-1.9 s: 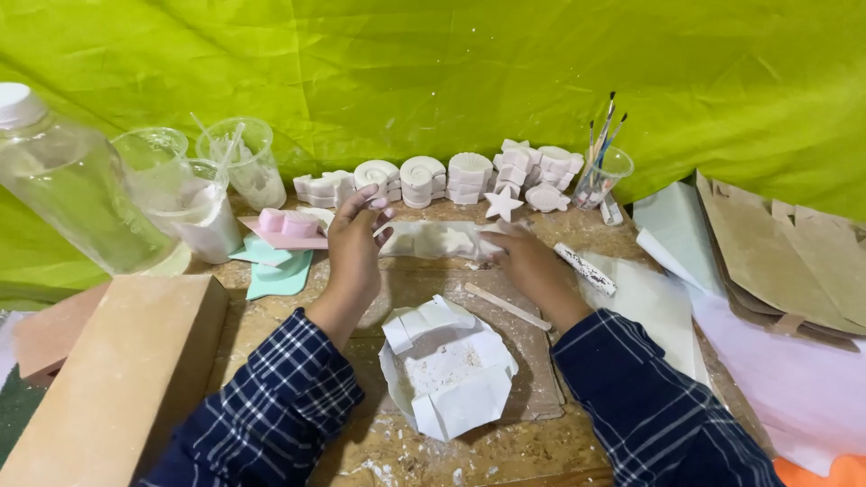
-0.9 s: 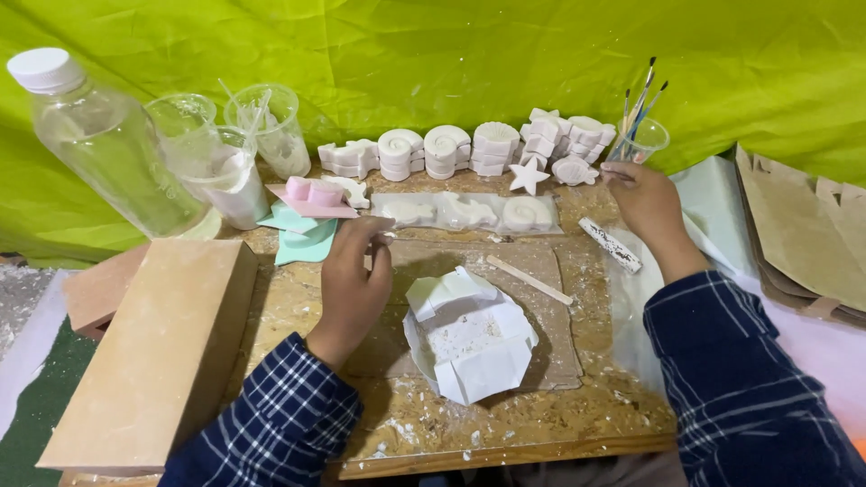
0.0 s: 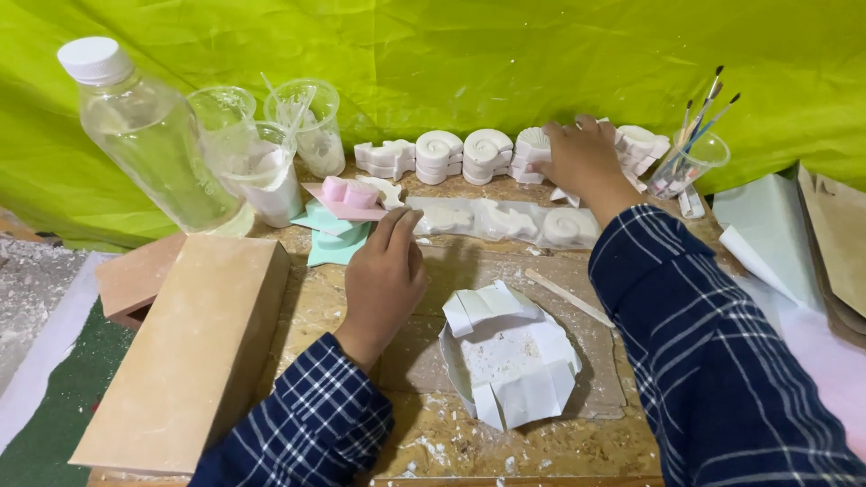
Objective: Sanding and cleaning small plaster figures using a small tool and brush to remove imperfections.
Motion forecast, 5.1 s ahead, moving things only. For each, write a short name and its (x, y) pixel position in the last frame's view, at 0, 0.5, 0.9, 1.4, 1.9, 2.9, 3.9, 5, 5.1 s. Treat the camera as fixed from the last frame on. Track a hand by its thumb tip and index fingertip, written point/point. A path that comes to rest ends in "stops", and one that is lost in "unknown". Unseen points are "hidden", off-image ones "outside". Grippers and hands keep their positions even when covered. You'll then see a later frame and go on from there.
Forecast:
white plaster scallop shell: (534, 141) (540, 140) (543, 221) (516, 298) (520, 305) (494, 289) (524, 313) stops
blue-handled paintbrush: (704, 130) (704, 130) (704, 130) (704, 130) (704, 130) (724, 122) (672, 385) (682, 380) (687, 387)
left hand: (406, 240)/(418, 212) (417, 243)/(428, 219) (484, 293)/(475, 245) (521, 322)/(522, 277) (529, 342)/(525, 286) (485, 302)/(490, 301) (532, 352)/(523, 310) (531, 352)/(533, 325) (533, 351)/(537, 326)
right hand: (535, 164)/(546, 132) (530, 158)/(552, 119) (519, 260)/(556, 200) (541, 358)/(511, 319) (584, 325)/(560, 277) (743, 106)/(738, 101) (574, 337)/(565, 327) (582, 335)/(577, 322) (579, 345)/(572, 333)

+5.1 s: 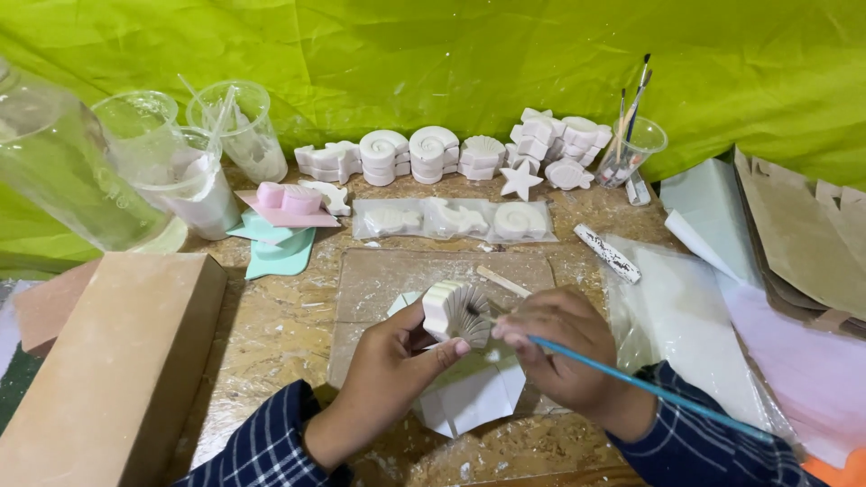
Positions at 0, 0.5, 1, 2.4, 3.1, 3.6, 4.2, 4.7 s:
white plaster scallop shell: (457, 314) (453, 308) (453, 309) (471, 326) (446, 302) (438, 295) (413, 320) (441, 319)
blue-handled paintbrush: (617, 373) (617, 349) (612, 345) (620, 352) (690, 86) (665, 110) stops
flat wooden sanding stick: (511, 284) (511, 284) (511, 284) (511, 284) (511, 284) (511, 284) (514, 274) (496, 311)
left hand: (465, 349)/(470, 323) (464, 349)/(461, 307) (464, 351)/(465, 316) (474, 357)/(482, 322) (433, 313)/(453, 289) (420, 306)/(429, 267) (386, 291)/(445, 280) (441, 323)/(445, 273)
right hand: (510, 339)/(504, 327) (517, 315)/(512, 304) (513, 330)/(509, 309) (538, 308)/(527, 291) (696, 75)/(679, 71) (702, 92)/(722, 41) (523, 286)/(524, 285) (515, 320)/(499, 294)

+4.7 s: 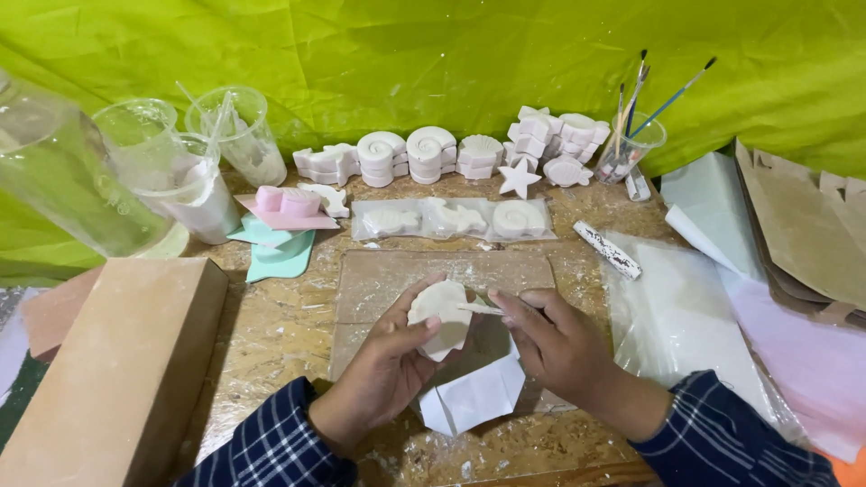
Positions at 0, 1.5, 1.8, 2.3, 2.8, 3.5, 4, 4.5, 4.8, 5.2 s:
white plaster scallop shell: (440, 319) (453, 330) (454, 331) (454, 333) (457, 335) (453, 334) (456, 330) (457, 323) (460, 327) (451, 315)
flat wooden sanding stick: (492, 311) (483, 313) (473, 334) (478, 319) (478, 313) (473, 322) (476, 343) (482, 340) (486, 322) (479, 351)
left hand: (439, 323)/(443, 274) (463, 376)/(454, 289) (467, 376)/(456, 288) (465, 375)/(456, 290) (468, 378)/(459, 289) (463, 389)/(453, 290) (461, 376)/(461, 286) (462, 369)/(457, 279) (466, 368)/(464, 282) (463, 360)/(449, 271)
right hand: (516, 319)/(498, 294) (511, 337)/(496, 306) (505, 358)/(485, 332) (509, 342)/(492, 313) (506, 337)/(496, 311) (503, 343)/(491, 318) (500, 360)/(494, 336) (504, 358)/(497, 334) (510, 345)/(500, 326) (508, 366)/(496, 342)

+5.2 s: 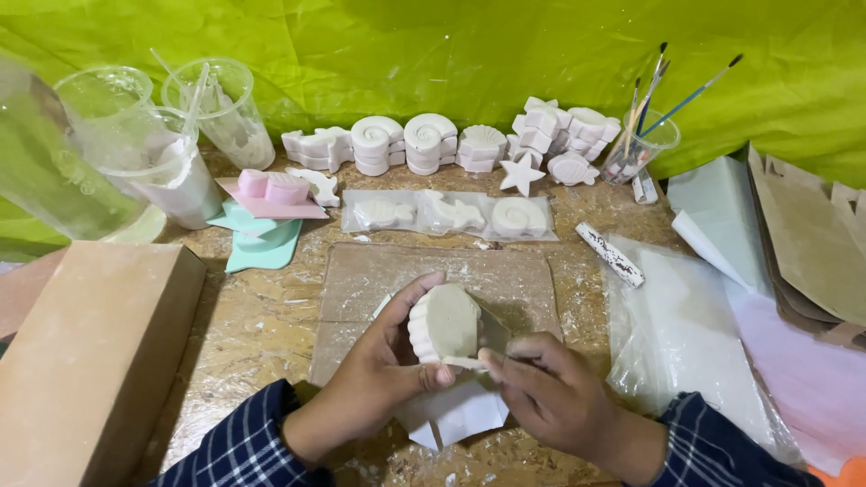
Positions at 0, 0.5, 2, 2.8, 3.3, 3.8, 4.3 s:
white plaster scallop shell: (444, 325) (438, 324) (444, 333) (456, 355) (461, 356) (459, 350) (459, 347)
flat wooden sanding stick: (472, 364) (488, 349) (488, 339) (487, 358) (487, 358) (483, 351) (476, 357)
left hand: (454, 377)/(443, 275) (447, 372)/(432, 270) (450, 387)/(438, 280) (461, 413)/(464, 298) (467, 415)/(473, 299) (465, 406)/(468, 291) (472, 402)/(469, 289)
right hand: (501, 377)/(490, 352) (510, 370)/(502, 343) (512, 358)/(502, 333) (506, 373)/(503, 348) (505, 377)/(506, 350) (502, 373)/(500, 343) (501, 381)/(497, 351)

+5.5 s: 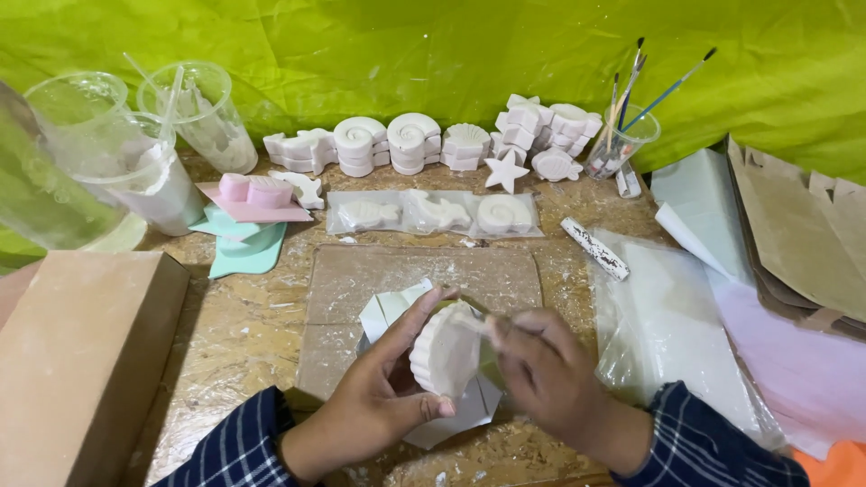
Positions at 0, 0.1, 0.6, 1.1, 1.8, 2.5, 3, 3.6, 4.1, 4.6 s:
white plaster scallop shell: (445, 350) (445, 352) (443, 352) (446, 351) (449, 356) (449, 356) (447, 351) (443, 346) (436, 338) (428, 334)
flat wooden sanding stick: (479, 326) (460, 363) (466, 358) (464, 356) (474, 330) (472, 328) (459, 364) (480, 318) (481, 320) (472, 344)
left hand: (456, 409)/(436, 286) (456, 411)/(440, 291) (452, 410)/(435, 288) (460, 409)/(436, 285) (461, 412)/(441, 292) (460, 413)/(441, 291) (458, 406)/(439, 292) (454, 401)/(432, 282) (444, 395)/(420, 278) (434, 391)/(413, 276)
right hand: (495, 349)/(493, 327) (487, 379)/(482, 351) (487, 379)/(485, 349) (484, 377)/(478, 348) (499, 349)/(489, 323) (494, 345)/(491, 327) (480, 381)/(475, 352) (501, 332)/(495, 314) (499, 333)/(493, 314) (492, 355)/(489, 338)

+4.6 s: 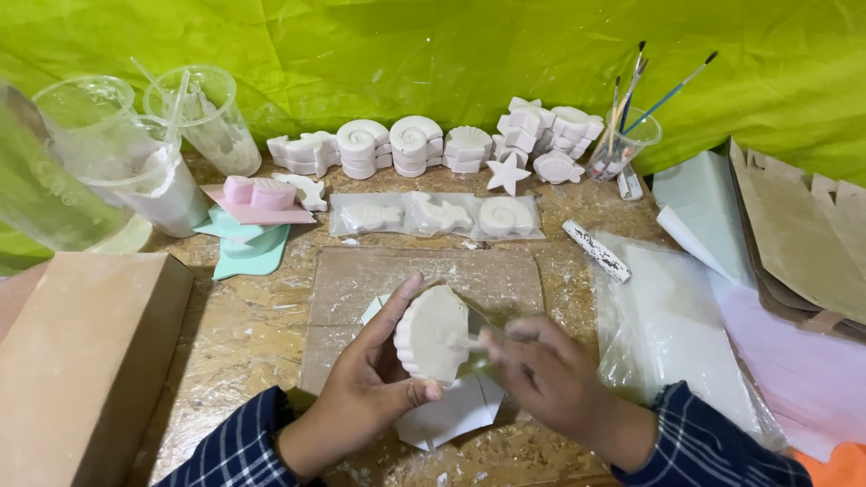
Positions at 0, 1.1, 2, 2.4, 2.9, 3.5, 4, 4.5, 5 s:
white plaster scallop shell: (432, 335) (433, 334) (437, 336) (440, 343) (444, 342) (449, 349) (451, 350) (444, 343) (432, 330)
flat wooden sanding stick: (475, 345) (491, 319) (463, 363) (473, 333) (465, 348) (476, 317) (475, 317) (460, 350) (454, 373)
left hand: (437, 392)/(417, 277) (436, 388)/(419, 280) (443, 394)/(425, 283) (445, 399)/(436, 286) (447, 395)/(440, 286) (456, 402)/(440, 289) (455, 403)/(444, 292) (450, 399)/(437, 287) (440, 388)/(413, 272)
right hand: (495, 356)/(492, 339) (510, 331)/(501, 309) (481, 382)/(477, 359) (495, 349)/(492, 326) (493, 362)/(481, 337) (499, 328)/(493, 313) (502, 328)/(492, 311) (484, 363)/(480, 342) (475, 384)/(472, 359)

